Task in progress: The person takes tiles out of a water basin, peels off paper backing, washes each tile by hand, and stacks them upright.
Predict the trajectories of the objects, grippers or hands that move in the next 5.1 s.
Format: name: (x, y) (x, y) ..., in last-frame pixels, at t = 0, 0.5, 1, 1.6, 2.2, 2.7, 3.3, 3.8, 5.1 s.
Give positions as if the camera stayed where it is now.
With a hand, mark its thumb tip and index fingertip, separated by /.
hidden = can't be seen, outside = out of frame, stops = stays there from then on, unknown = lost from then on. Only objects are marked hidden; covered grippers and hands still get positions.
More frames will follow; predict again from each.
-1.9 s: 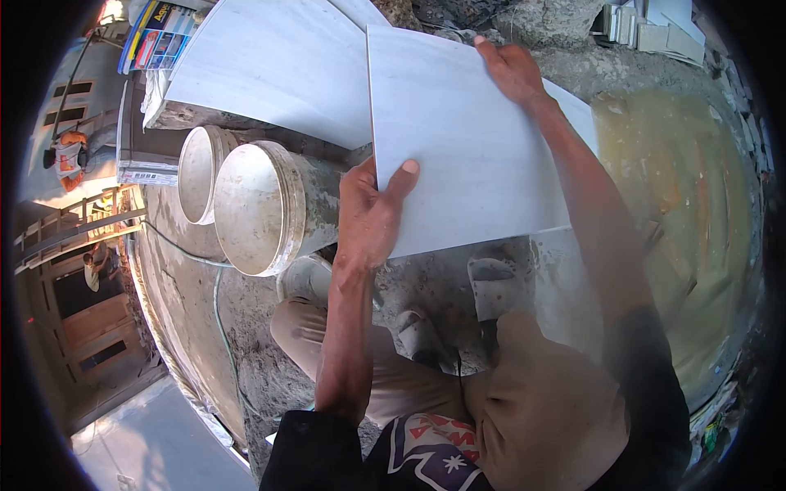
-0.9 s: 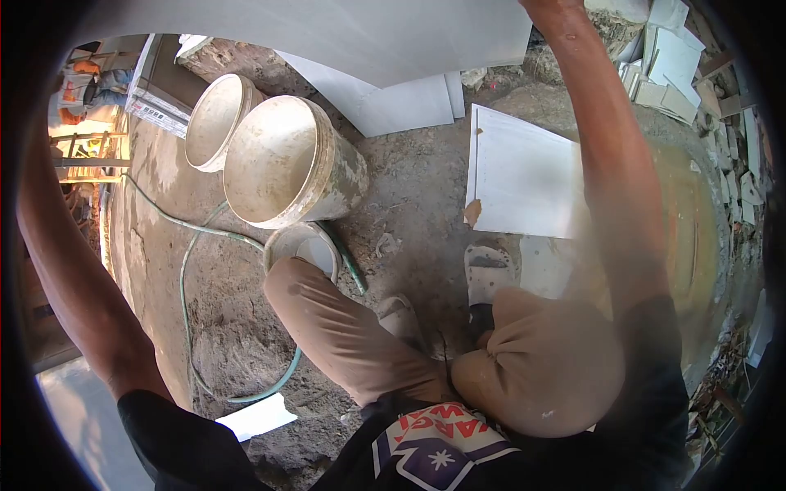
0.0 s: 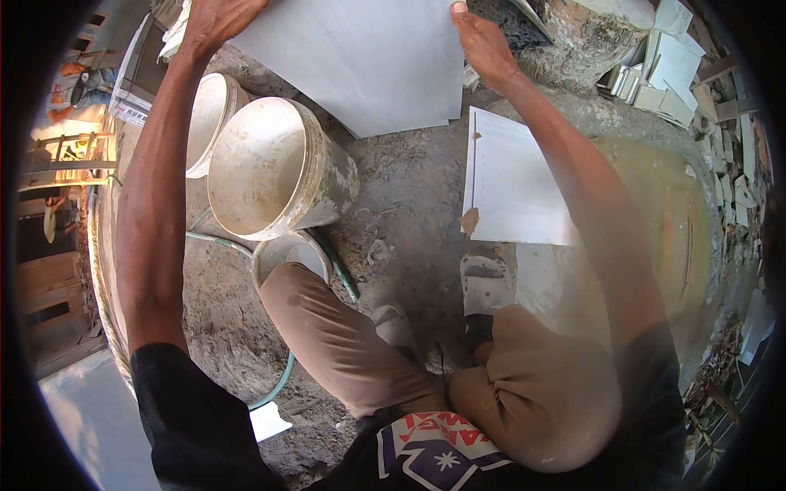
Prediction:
large white ceramic tile: (362, 55) (355, 56) (353, 62) (345, 47) (357, 19) stops
large white ceramic tile: (512, 182) (512, 182) (512, 182) (512, 182) (526, 176) (534, 158) (555, 160) (535, 176) (539, 166)
left hand: outside outside outside/(270, 2) outside (480, 184)/(479, 172) (512, 162)/(509, 141) (489, 126)/(474, 118) (502, 191)/(483, 162) (516, 178)/(490, 161)
right hand: (456, 5)/(452, 18) (423, 18)/(431, 39) (418, 34)/(435, 44) (428, 34)/(437, 45) (574, 221)/(578, 221) (555, 162)/(550, 156) (460, 179)/(469, 148) (572, 205)/(581, 205) (525, 244)/(534, 231)

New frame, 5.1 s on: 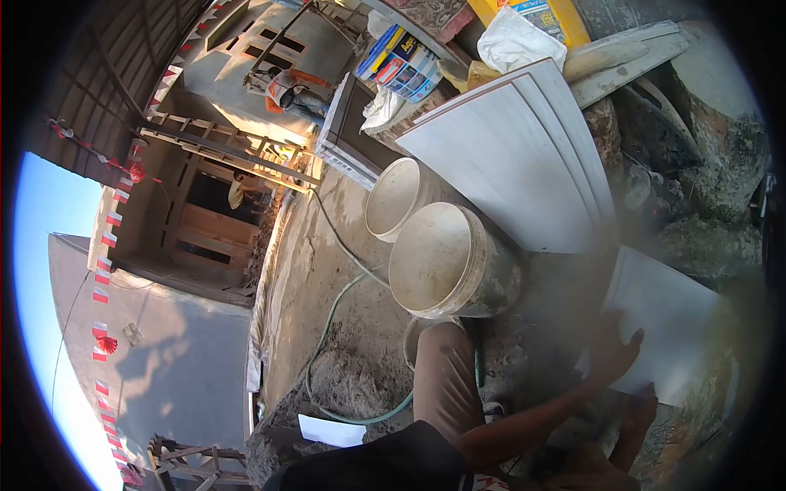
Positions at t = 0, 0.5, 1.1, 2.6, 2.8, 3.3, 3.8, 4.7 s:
large white ceramic tile: (663, 322) (663, 326) (657, 330) (641, 328) (621, 323) (619, 293) (627, 302) (588, 262)
left hand: (636, 332)/(619, 309) (635, 329)/(614, 303) (623, 329)/(614, 316) (545, 288)/(547, 287) (539, 283)/(542, 281) (542, 221)/(581, 246) (593, 261)/(587, 259) (477, 331)/(482, 208)
right hand: (635, 394)/(651, 381) (664, 385)/(650, 383) (669, 386)/(657, 387) (611, 301)/(626, 268) (692, 306)/(706, 294) (667, 311)/(681, 291) (675, 358)/(691, 346) (746, 250)/(744, 235)

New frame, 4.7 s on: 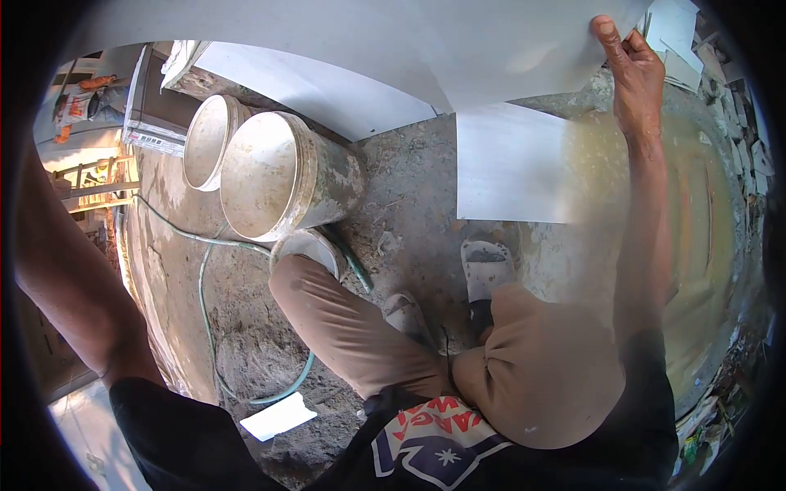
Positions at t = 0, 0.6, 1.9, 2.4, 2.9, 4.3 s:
large white ceramic tile: (430, 37) (280, 70) (329, 48) stops
large white ceramic tile: (513, 162) (513, 162) (487, 145) (520, 152) (517, 144) (505, 147)
left hand: outside (147, 28)/(131, 0) (430, 132)/(419, 107) (484, 170)/(452, 147) (462, 114)/(468, 135) (452, 132)/(465, 157)
right hand: (602, 23)/(594, 26) (367, 48)/(398, 52) (522, 151)/(535, 136) (592, 180)/(602, 179) (481, 180)/(485, 159) (484, 123)/(487, 101)

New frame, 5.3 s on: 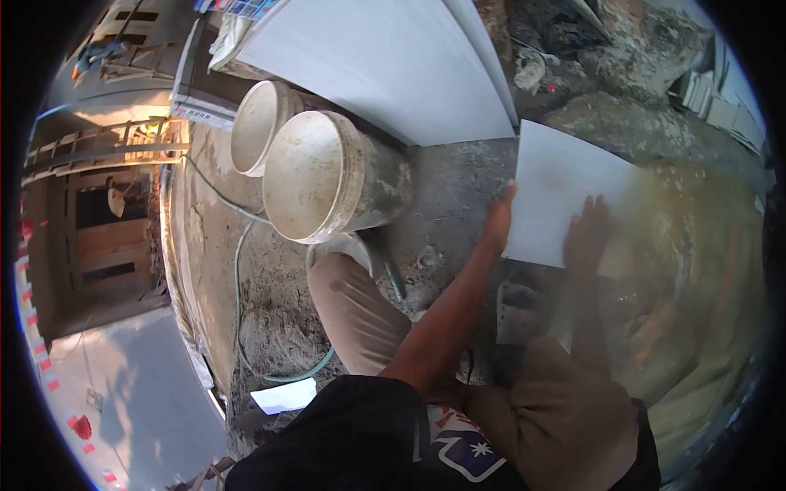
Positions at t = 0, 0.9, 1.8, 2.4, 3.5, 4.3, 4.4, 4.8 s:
large white ceramic tile: (567, 199) (593, 204) (503, 198) (497, 193) (482, 193) (509, 180) (514, 170) (519, 168)
left hand: (511, 183)/(529, 195) (562, 185)/(552, 190) (381, 192)/(384, 207) (377, 188)/(385, 202) (404, 185)/(404, 200) (408, 105)/(383, 134) (410, 85)/(383, 103) (408, 77)/(373, 98)
right hand: (576, 217)/(591, 198) (647, 232)/(652, 232) (591, 222)/(595, 221) (569, 159)/(586, 148) (566, 146)/(584, 133) (593, 255)/(588, 258) (597, 253)/(591, 252) (558, 227)/(574, 202)

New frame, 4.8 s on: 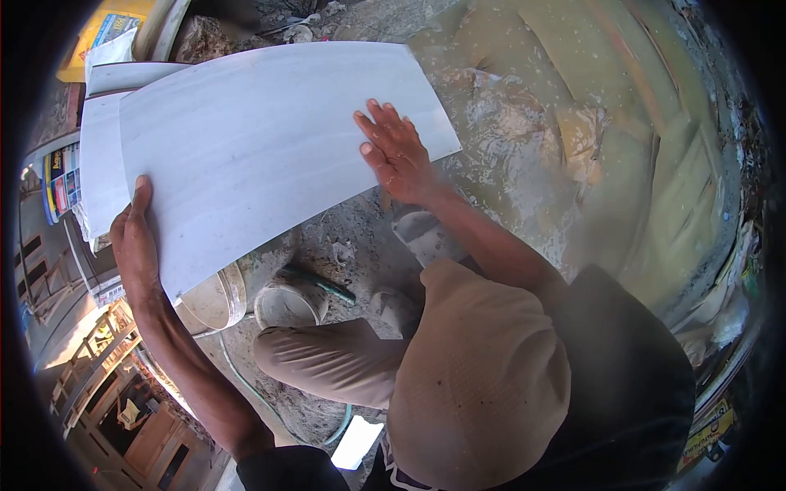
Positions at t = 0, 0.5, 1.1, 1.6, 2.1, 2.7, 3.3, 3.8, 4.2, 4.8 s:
large white ceramic tile: (276, 141) (265, 137) (152, 209) (136, 243) (155, 231) (171, 177) (171, 166) (159, 169) stops
left hand: (142, 176)/(153, 199) (131, 156)/(146, 178) (42, 257)/(52, 243) (52, 300)/(55, 282) (58, 301)/(53, 279) (90, 227)/(84, 214) (99, 203)/(95, 193) (83, 215)/(70, 218) (245, 227)/(249, 221) (201, 328)/(204, 323)
right hand: (370, 146)/(369, 112) (463, 135)/(464, 142) (348, 99)/(355, 114) (245, 97)/(265, 85) (265, 144)/(276, 122) (272, 128)/(281, 108) (272, 121)/(281, 108) (305, 153)/(312, 155) (440, 80)/(432, 82) (284, 122)/(290, 112)

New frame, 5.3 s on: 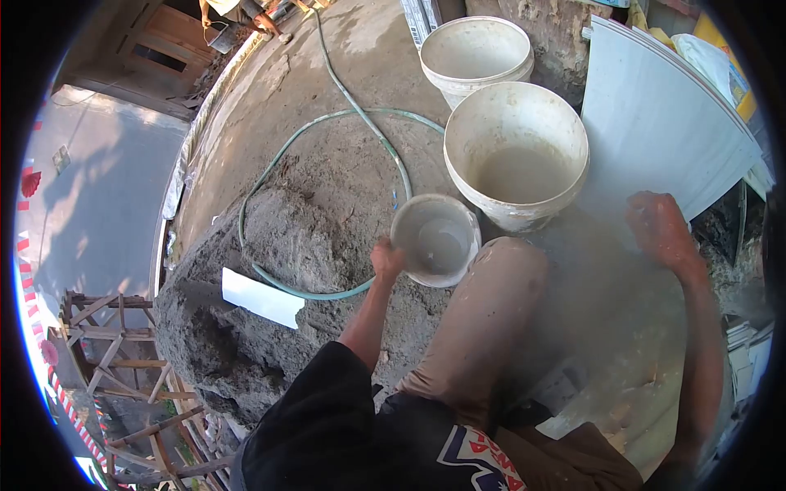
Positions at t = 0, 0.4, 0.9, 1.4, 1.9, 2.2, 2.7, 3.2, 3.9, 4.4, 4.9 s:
small cement-stained gray pail: (435, 239) (425, 254) (444, 260) (444, 260) (421, 259) (395, 264) (355, 200) hidden hidden hidden hidden
large stained white bucket: (516, 153) (516, 153) (513, 154) (472, 164) (481, 163) (508, 177) stops
left hand: (400, 246)/(394, 244) (388, 246)/(370, 240) (454, 163)/(453, 162) (415, 180)/(414, 188) (401, 285)/(399, 281) (370, 296)/(373, 292) (282, 259)/(274, 240) unknown
right hand: (631, 213)/(632, 205) (601, 197)/(607, 196) (566, 189)/(576, 179) (523, 169)/(541, 153) (536, 169)/(551, 154) (585, 217)/(591, 219) (617, 271)/(616, 270) (640, 351)/(637, 348) (556, 481)/(549, 490) (586, 441)/(581, 445) (521, 454)/(519, 461)

